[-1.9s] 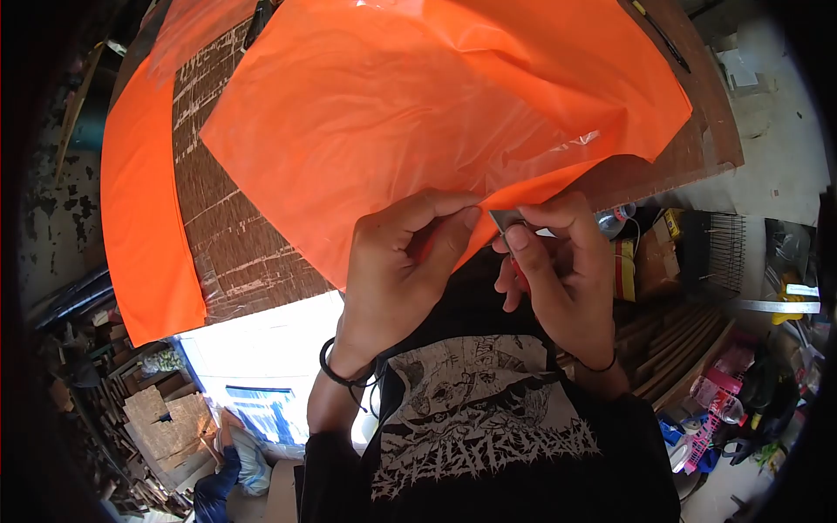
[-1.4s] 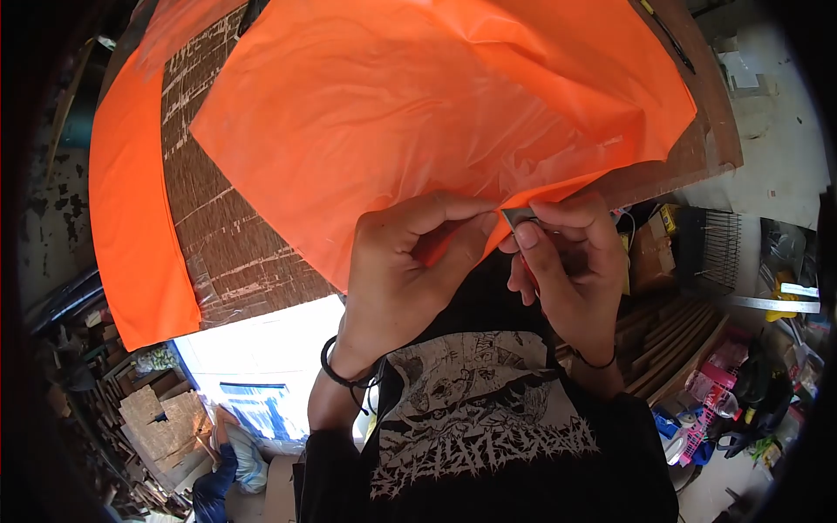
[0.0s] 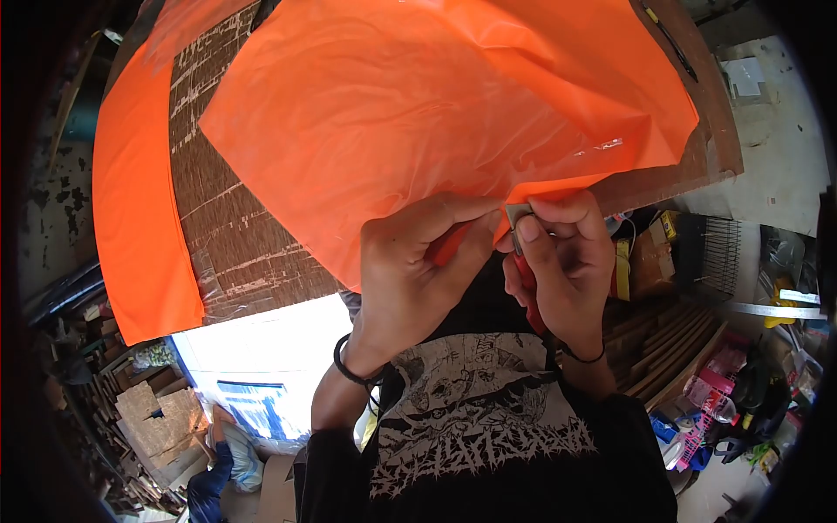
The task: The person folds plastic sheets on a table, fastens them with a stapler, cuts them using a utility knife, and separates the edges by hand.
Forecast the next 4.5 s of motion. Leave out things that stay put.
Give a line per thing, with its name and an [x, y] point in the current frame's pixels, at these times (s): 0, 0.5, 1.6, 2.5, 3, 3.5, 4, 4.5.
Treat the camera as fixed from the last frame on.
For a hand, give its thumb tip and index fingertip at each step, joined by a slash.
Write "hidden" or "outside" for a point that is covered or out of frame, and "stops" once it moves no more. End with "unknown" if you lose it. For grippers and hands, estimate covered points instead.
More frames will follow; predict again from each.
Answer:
red utility knife: [527, 272] [526, 270] [550, 278] [533, 271] [539, 276] [546, 279] [532, 278] [527, 271]
right hand: [526, 223]/[532, 202] [523, 223]/[528, 201] [548, 217]/[528, 212] [525, 223]/[534, 205] [535, 224]/[529, 208] [547, 209]/[517, 210] [530, 236]/[544, 212] [516, 227]/[527, 215]

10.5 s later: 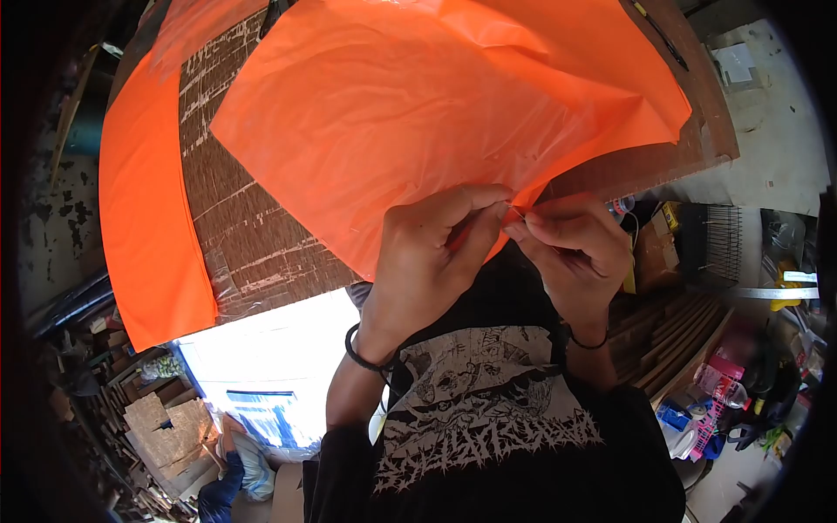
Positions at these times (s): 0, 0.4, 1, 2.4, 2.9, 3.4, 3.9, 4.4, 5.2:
large orange sheet with clear plastic layer: [445, 99] [447, 98] [457, 89] [450, 148] [440, 175] [444, 179] [446, 185] [444, 166] [447, 149]
red utility knife: [545, 254] [566, 275] [596, 220] hidden [627, 46] stops
left hand: [494, 208]/[499, 194] [494, 204]/[499, 190] [510, 241]/[508, 220] [481, 314]/[492, 311] [481, 315]/[487, 315] [491, 330]/[497, 319] [490, 326]/[499, 319] [508, 306]/[495, 299] [466, 269]/[466, 262]
right hand: [511, 226]/[525, 216] [517, 263]/[534, 244] [565, 231]/[570, 210] [587, 19]/outside [523, 331]/[506, 314] [525, 314]/[516, 302] [514, 324]/[514, 303] [508, 278]/[495, 266] [513, 256]/[508, 245]

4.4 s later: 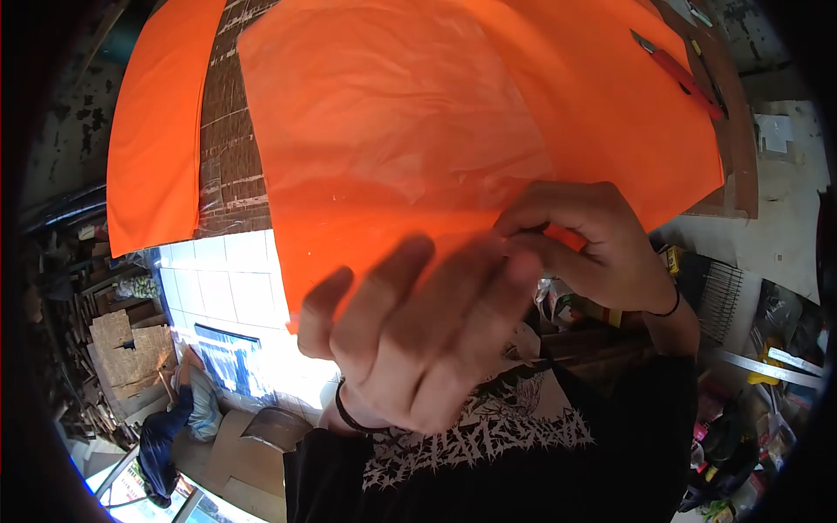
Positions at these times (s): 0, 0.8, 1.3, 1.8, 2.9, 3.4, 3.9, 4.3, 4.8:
large orange sheet with clear plastic layer: [471, 115] [477, 104] [464, 104] [456, 103] [449, 102] [441, 101] [433, 95] [445, 83] [437, 80]
left hand: [504, 275]/[494, 252] [466, 231]/[467, 225] [469, 204]/[468, 204] [464, 202]/[467, 199] [464, 197]/[466, 200] [463, 200]/[464, 203] [462, 197]/[468, 195] stops
right hand: [508, 249]/[499, 232] [518, 231]/[517, 214] [520, 212]/[515, 199] [506, 204]/[497, 189] [519, 204]/[506, 186] [527, 202]/[512, 187] [522, 193]/[513, 173] [522, 195]/[512, 181] [521, 195]/[527, 181]

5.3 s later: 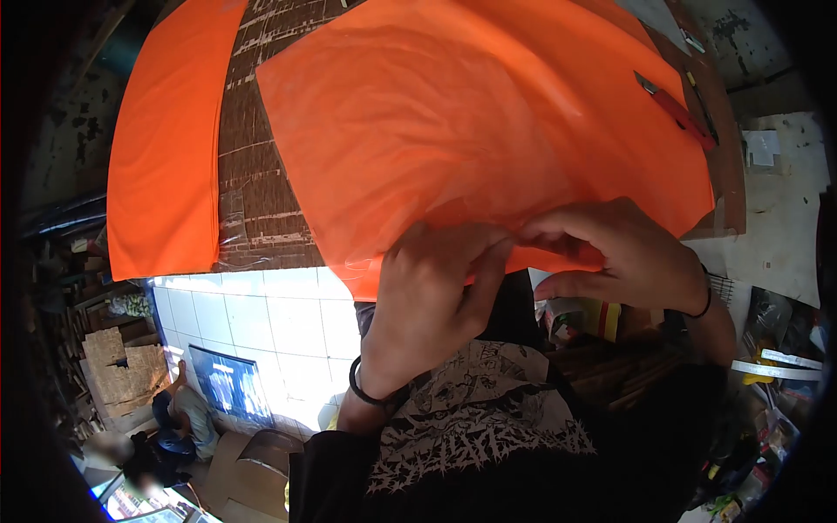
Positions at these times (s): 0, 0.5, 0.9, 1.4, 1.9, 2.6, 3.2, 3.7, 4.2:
large orange sheet with clear plastic layer: [477, 123] [484, 132] [483, 142] [480, 145] [483, 145] [481, 145] [482, 140] [485, 124] [493, 116]
left hand: [498, 245]/[503, 244] [500, 331]/[505, 292] [478, 301]/[493, 293] [476, 302]/[485, 288] [469, 299]/[486, 291] [473, 296]/[487, 289] [472, 291]/[485, 287] [480, 275]/[482, 263] [494, 270]/[502, 267]
right hand: [541, 273]/[541, 251] [533, 294]/[530, 283] [528, 321]/[522, 300] [517, 325]/[525, 309] [510, 314]/[524, 299] [509, 316]/[517, 299] [505, 314]/[517, 298] [505, 298]/[507, 280] [514, 299]/[530, 283]

